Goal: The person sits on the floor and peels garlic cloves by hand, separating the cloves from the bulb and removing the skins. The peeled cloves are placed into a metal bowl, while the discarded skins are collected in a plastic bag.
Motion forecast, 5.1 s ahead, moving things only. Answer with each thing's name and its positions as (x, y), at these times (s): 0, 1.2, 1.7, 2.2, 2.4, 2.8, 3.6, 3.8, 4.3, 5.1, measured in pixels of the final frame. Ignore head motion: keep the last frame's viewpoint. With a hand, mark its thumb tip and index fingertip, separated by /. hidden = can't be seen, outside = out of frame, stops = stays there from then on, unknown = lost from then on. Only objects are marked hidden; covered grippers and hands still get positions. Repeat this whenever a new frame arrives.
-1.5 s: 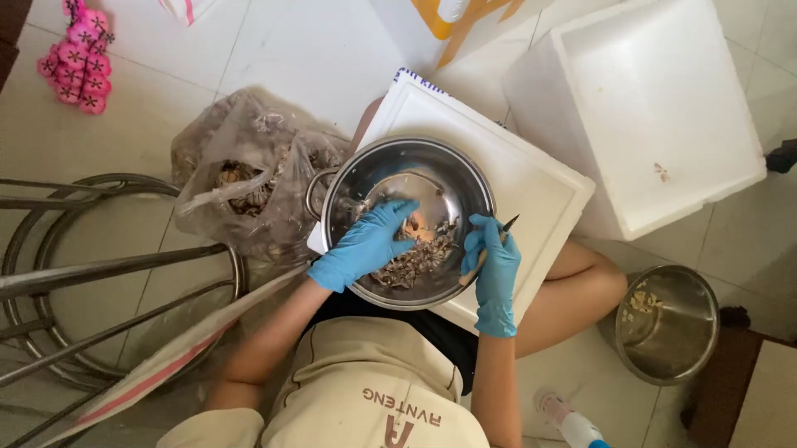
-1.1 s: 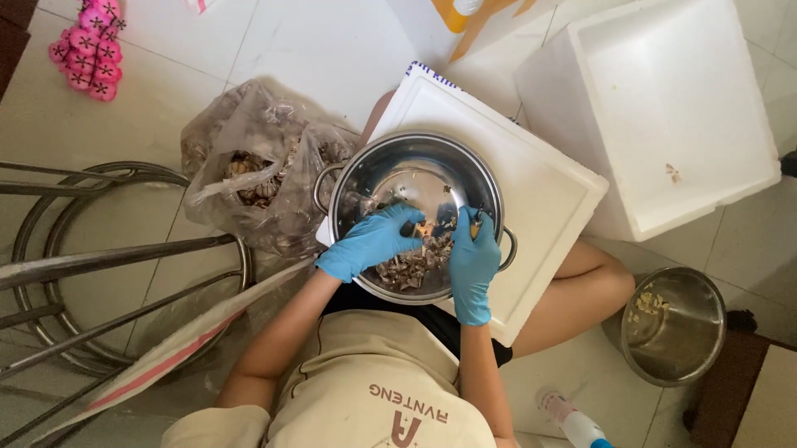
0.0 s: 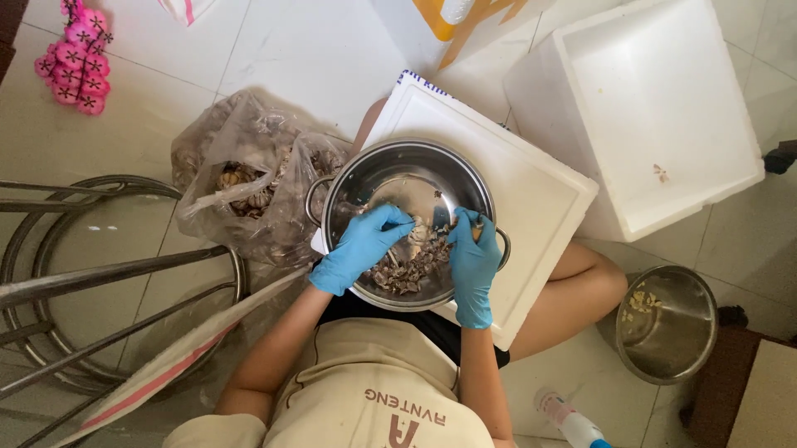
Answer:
small paring knife: (477, 230) (418, 241) (431, 238) (443, 236) (456, 230) (440, 240) (425, 245) (423, 248) (418, 260) (410, 278)
garlic clove: hidden (385, 229) (390, 233) (390, 239) (391, 240) (391, 245) (395, 244) stops
left hand: (410, 229)/(407, 222) (393, 231)/(391, 228) (388, 225)/(385, 229) (381, 226)/(378, 237) (365, 226)/(366, 235) (403, 246)/(403, 225) (390, 238)/(394, 237) (381, 233)/(383, 236) (385, 235)/(384, 237) (403, 242)/(400, 235)
right hand: (461, 213)/(461, 212) (397, 235)/(407, 206) (391, 245)/(399, 223) (425, 230)/(417, 230) (437, 228)/(423, 229) (415, 241)/(420, 236) (401, 242)/(405, 232) (405, 243)/(405, 217) (397, 257)/(398, 236) (405, 248)/(391, 242)

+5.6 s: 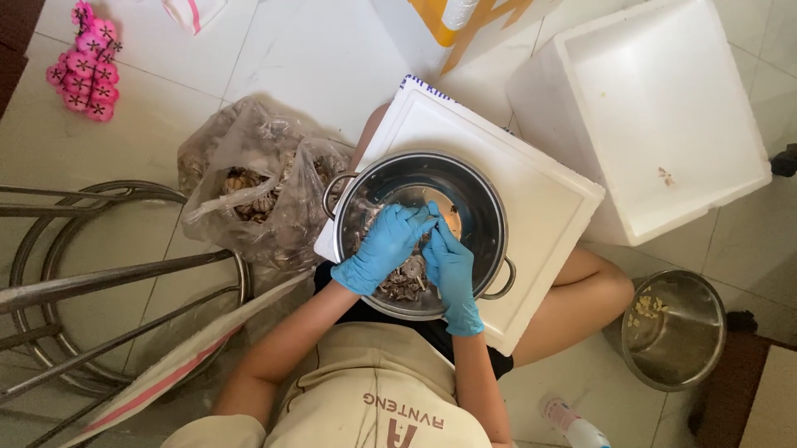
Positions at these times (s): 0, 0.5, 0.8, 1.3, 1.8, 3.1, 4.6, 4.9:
small paring knife: (437, 259) (439, 262) (437, 262) hidden hidden hidden hidden (462, 246)
garlic clove: (431, 224) (435, 221) (434, 225) (430, 219) (434, 221) (431, 220) (437, 234) (442, 238)
left hand: (438, 223)/(430, 210) (440, 227)/(439, 209) (428, 226)/(431, 216) (429, 227)/(427, 212) (433, 229)/(429, 214) (433, 221)/(428, 213) (433, 231)/(426, 232) (437, 247)/(445, 226)
right hand: (438, 236)/(440, 218) (443, 234)/(430, 218) (446, 222)/(444, 254) (425, 243)/(440, 212) (430, 243)/(443, 213) (418, 248)/(436, 225) (436, 239)/(448, 233) (444, 241)/(447, 239)

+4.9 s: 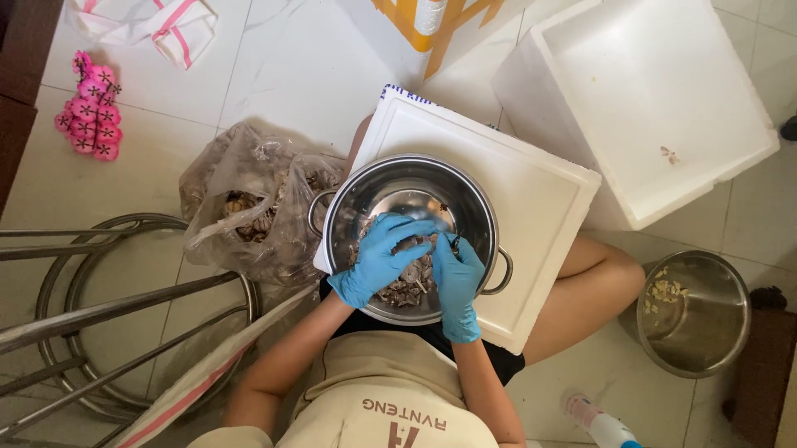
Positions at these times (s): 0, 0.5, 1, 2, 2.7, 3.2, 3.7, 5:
small paring knife: (455, 245) (444, 261) hidden hidden hidden hidden hidden hidden
garlic clove: (432, 239) (429, 251) (417, 255) (421, 263) (421, 262) (421, 261) hidden hidden
left hand: (425, 248)/(429, 226) (426, 248)/(430, 235) (411, 263)/(414, 247) (419, 276)/(420, 259) (420, 271)/(422, 259) (420, 267)/(421, 252) (419, 269)/(422, 253) (411, 248)/(404, 238)
right hand: (436, 242)/(439, 239) (429, 259)/(426, 248) (426, 296)/(431, 245) (421, 294)/(422, 260) (421, 286)/(425, 256) (421, 293)/(423, 262) (418, 284)/(424, 254) (414, 274)/(420, 240)

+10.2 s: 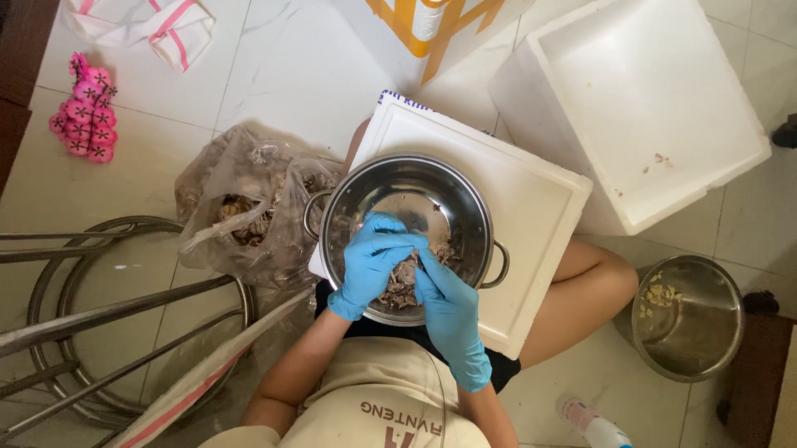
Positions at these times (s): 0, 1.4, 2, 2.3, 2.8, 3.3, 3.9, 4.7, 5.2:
small paring knife: hidden hidden hidden hidden hidden (422, 285) (429, 282) (453, 270) (453, 266)
garlic clove: (416, 253) (418, 253) (415, 249) (415, 249) (415, 257) (416, 255) (409, 248) (429, 254) (435, 261)
left hand: (413, 241)/(414, 236) (417, 242)/(416, 238) (409, 237)/(410, 237) (407, 241)/(403, 238) (404, 249)/(398, 238) (405, 249)/(401, 237) (403, 238)/(401, 235) (419, 250)/(421, 240) (425, 256)/(426, 239)
right hand: (418, 278)/(425, 247) (418, 276)/(421, 250) (417, 279)/(425, 249) (418, 276)/(424, 241) (416, 276)/(422, 245) (424, 271)/(409, 242) (433, 263)/(417, 235) (434, 263)/(444, 240) (425, 265)/(433, 248)

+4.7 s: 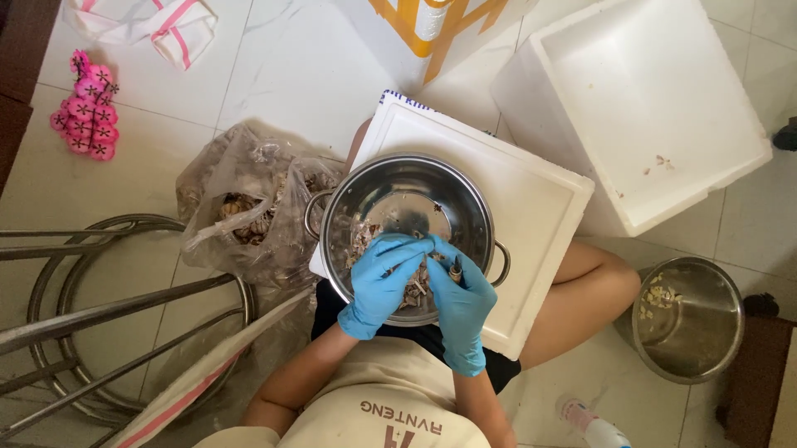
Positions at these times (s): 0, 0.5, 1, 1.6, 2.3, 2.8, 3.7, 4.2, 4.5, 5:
small paring knife: (455, 270) (455, 266) (431, 266) (427, 267) (424, 252) (424, 247) (421, 250) (421, 252) (419, 261) (416, 255)
garlic clove: (431, 254) (437, 261) (422, 258) (418, 258) (419, 251) (420, 247) (416, 248) (417, 250) stops
left hand: (421, 250)/(423, 239) (427, 256)/(428, 238) (424, 261)/(417, 248) (414, 264)/(403, 251) (421, 256)/(421, 244) (425, 257)/(424, 243) (422, 258)/(419, 243) (420, 261)/(416, 244) (412, 269)/(420, 254) (400, 262)/(412, 241)
right hand: (435, 263)/(446, 240) (427, 264)/(435, 248) (428, 272)/(429, 237) (428, 268)/(424, 261) (428, 265)/(424, 272) (425, 265)/(430, 239) (420, 260)/(424, 237) (426, 262)/(427, 241) (421, 267)/(416, 249) (415, 261)/(414, 241)

